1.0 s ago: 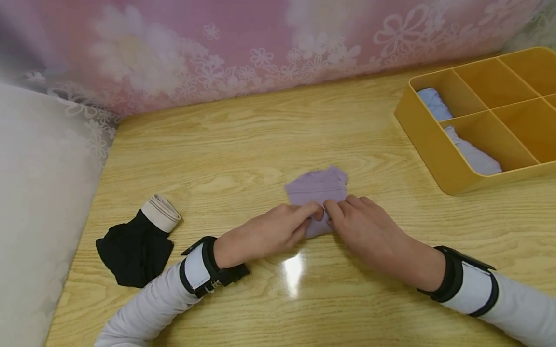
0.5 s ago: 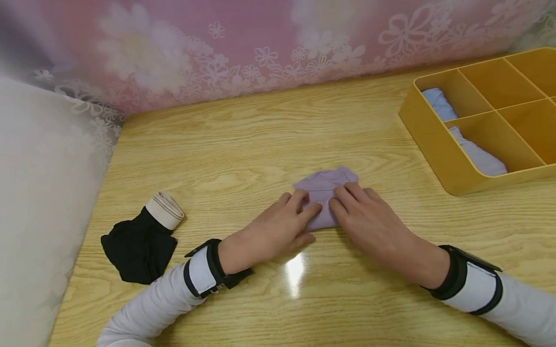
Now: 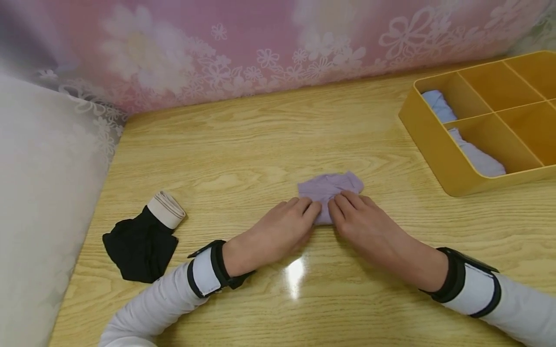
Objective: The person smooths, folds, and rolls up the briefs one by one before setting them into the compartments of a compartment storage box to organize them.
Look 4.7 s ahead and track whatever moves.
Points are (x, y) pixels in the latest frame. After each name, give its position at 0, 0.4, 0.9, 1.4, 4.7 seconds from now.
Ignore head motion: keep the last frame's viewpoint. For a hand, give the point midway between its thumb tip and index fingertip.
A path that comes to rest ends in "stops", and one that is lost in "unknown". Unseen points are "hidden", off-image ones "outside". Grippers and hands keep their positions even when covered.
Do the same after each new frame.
purple briefs: (329, 194) (330, 203) (327, 222) (330, 228) (492, 100)
right hand: (342, 208) (348, 214) (338, 207) (328, 216) unknown

